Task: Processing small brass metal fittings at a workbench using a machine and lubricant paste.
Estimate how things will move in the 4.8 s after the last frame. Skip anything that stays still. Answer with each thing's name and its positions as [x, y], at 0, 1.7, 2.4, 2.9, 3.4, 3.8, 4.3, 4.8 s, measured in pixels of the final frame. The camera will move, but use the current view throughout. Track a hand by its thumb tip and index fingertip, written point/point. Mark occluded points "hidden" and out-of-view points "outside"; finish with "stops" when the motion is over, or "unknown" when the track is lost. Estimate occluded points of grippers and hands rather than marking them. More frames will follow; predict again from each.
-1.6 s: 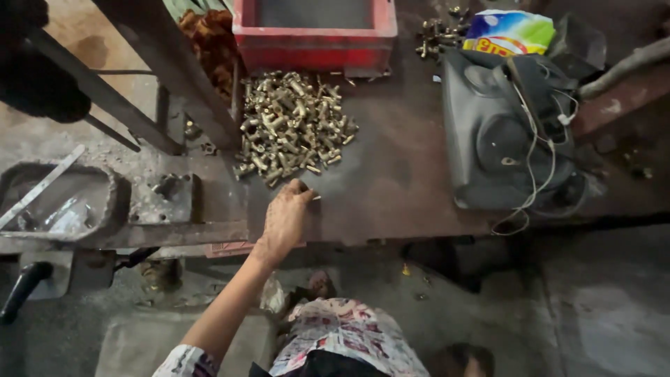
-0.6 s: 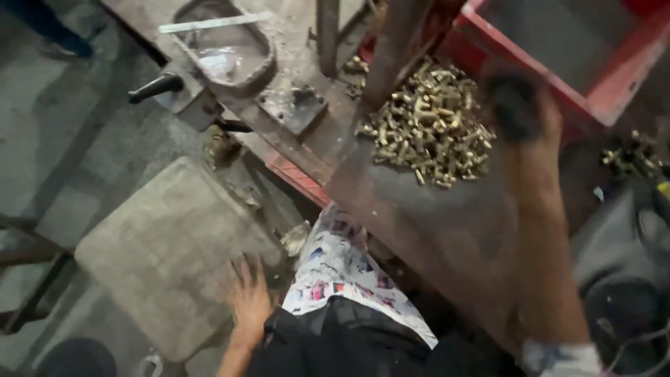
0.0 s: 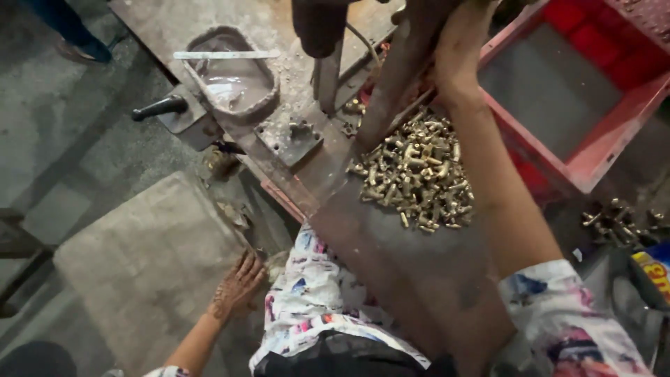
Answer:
flat metal stirring strip: [226, 54] [226, 54] [226, 54] [226, 54] [240, 55] [194, 58] [223, 72] [234, 97]
square gray padded stool: [157, 274] [192, 217] [136, 225] [81, 233] hidden hidden hidden hidden
left hand: [250, 305]/[262, 262] [231, 211]/[222, 193] [199, 202]/[202, 192] [42, 40]/outside [208, 66]/[221, 47] [163, 55]/[185, 48] [200, 69]/[217, 68] [202, 88]/[235, 90]

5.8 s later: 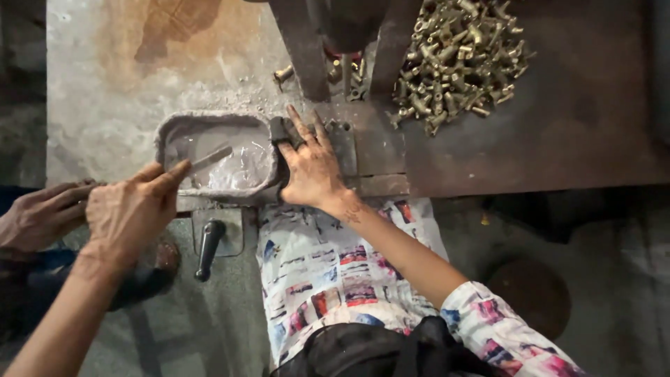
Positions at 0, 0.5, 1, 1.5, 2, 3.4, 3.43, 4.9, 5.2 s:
flat metal stirring strip: [201, 163] [226, 184] [213, 192] [226, 146] [208, 188] [190, 145] [192, 144] [221, 154] [192, 174]
left hand: [181, 188]/[199, 168] [189, 200]/[217, 181] [173, 201]/[210, 190] [193, 177]/[213, 153] [178, 211]/[208, 186] [177, 171]/[182, 150] [179, 172]/[183, 151] [193, 184]/[208, 153] [172, 202]/[178, 185]
right hand: [290, 182]/[279, 145] [289, 179]/[278, 139] [288, 179]/[275, 135] [286, 175]/[276, 139] [292, 176]/[279, 144] [287, 174]/[281, 144] [287, 176]/[281, 144] [288, 177]/[273, 118] [284, 178]/[274, 118]

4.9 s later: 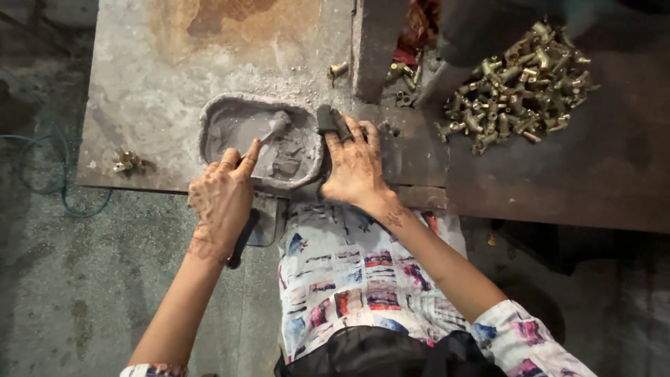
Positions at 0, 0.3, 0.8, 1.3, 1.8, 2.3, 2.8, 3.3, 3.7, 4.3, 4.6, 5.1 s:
flat metal stirring strip: [262, 140] [233, 157] [234, 137] [278, 169] [284, 150] [282, 162] [263, 150] [256, 134] [203, 157] [270, 172] [240, 177] [243, 138]
left hand: [234, 168]/[254, 140] [213, 183]/[219, 166] [222, 166]/[230, 139] [237, 179]/[274, 164] [254, 175]/[284, 151] [251, 183]/[275, 157] [238, 181]/[261, 150] [239, 160]/[249, 135] [200, 196]/[214, 160] [239, 196]/[263, 165] [213, 182]/[240, 171] [236, 159]/[244, 145]

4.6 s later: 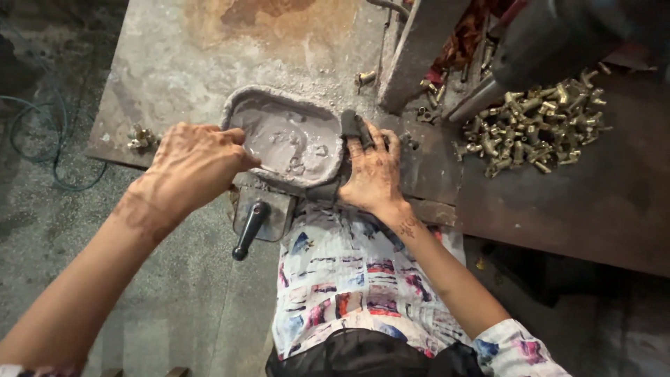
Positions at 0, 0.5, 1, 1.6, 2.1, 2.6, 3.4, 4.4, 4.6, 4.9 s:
flat metal stirring strip: [262, 168] [269, 132] [265, 126] [284, 139] [297, 161] [292, 136] [270, 168] [261, 123] stops
left hand: [233, 170]/[261, 163] [257, 151]/[266, 137] [244, 151]/[264, 133] [251, 148]/[282, 143] [266, 159]/[294, 152] [258, 144]/[288, 138] [245, 199]/[258, 166] [386, 156]/[390, 198] [455, 192]/[448, 225] [493, 173]/[490, 161]
right hand: [346, 178]/[349, 119] [341, 176]/[349, 116] [338, 177]/[349, 118] [340, 180]/[351, 122] [342, 177]/[351, 120] [339, 177]/[352, 119] [341, 178]/[351, 123] [383, 285]/[385, 244] [470, 276]/[433, 271] [509, 217]/[517, 193]

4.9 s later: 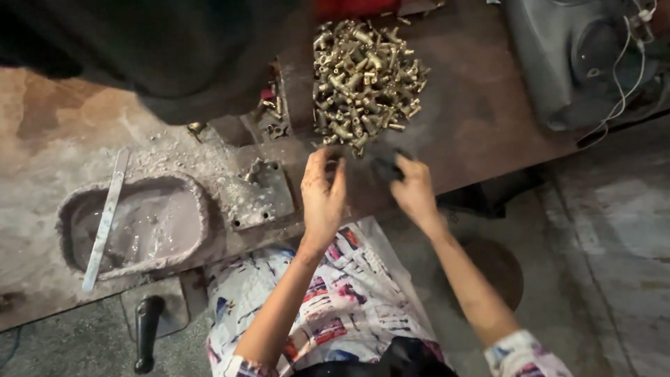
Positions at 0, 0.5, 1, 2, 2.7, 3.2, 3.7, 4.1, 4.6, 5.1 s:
black switch lever: [147, 333] [147, 333] [147, 333] [147, 333] [147, 333] [147, 333] [160, 317] [160, 315] [163, 322] [163, 322]
brass valve body with flange: hidden [404, 132] [400, 179] [266, 215] [230, 192] [276, 137] [265, 141] [265, 135] [256, 143] [264, 142]
small brass valve plug: hidden hidden [354, 176] [181, 208] [206, 202] hidden hidden hidden hidden hidden
left hand: [340, 163]/[334, 152] [361, 170]/[356, 149] [352, 188]/[346, 174] [179, 216]/[182, 205] [206, 216]/[207, 203] [247, 182]/[221, 150] [201, 347]/[184, 319] [240, 302]/[232, 299] [321, 186]/[312, 176] [334, 238]/[336, 220]
right hand: [394, 184]/[389, 160] [410, 156]/[413, 136] [401, 179]/[390, 172] [286, 230]/[274, 223] [284, 218]/[260, 190] [301, 173]/[287, 152] [280, 168]/[261, 151] [292, 177]/[284, 160] [300, 158]/[295, 143] [301, 151]/[281, 129]

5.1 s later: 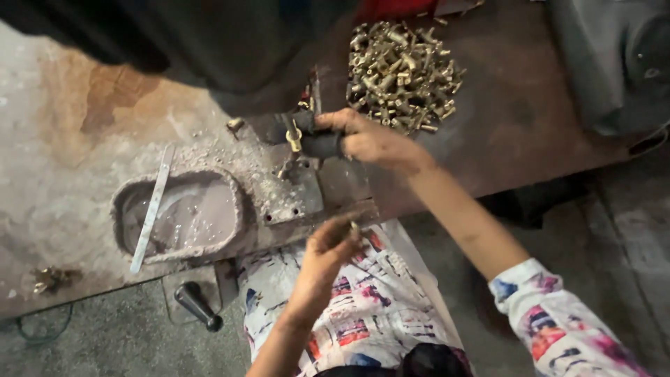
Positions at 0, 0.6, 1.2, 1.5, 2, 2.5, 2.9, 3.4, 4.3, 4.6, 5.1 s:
brass valve body with flange: [294, 137] [295, 137] [298, 137] [305, 129] [308, 129] [312, 129] [305, 127] [303, 126] [307, 134] [305, 140] hidden
brass valve body with flange: [354, 227] [312, 187] [288, 193] stops
small brass valve plug: hidden hidden hidden hidden [219, 193] [235, 205] [275, 213] hidden hidden hidden hidden
left hand: [359, 233]/[361, 215] [309, 220]/[317, 195] [343, 190]/[344, 170] [326, 226]/[325, 210] [213, 201]/[213, 192] [230, 221]/[231, 209] [280, 222]/[273, 213] [293, 205]/[284, 176] [257, 190]/[238, 165] [269, 171]/[268, 142] [269, 187]/[262, 171]
right hand: [329, 146]/[311, 125] [319, 150]/[300, 141] [336, 148]/[316, 125] [338, 164]/[332, 132] [329, 170]/[322, 140] [330, 167]/[328, 134] [331, 164]/[323, 140] [328, 166]/[322, 142] [334, 165]/[326, 137] [336, 168]/[319, 143] [392, 190]/[373, 171]

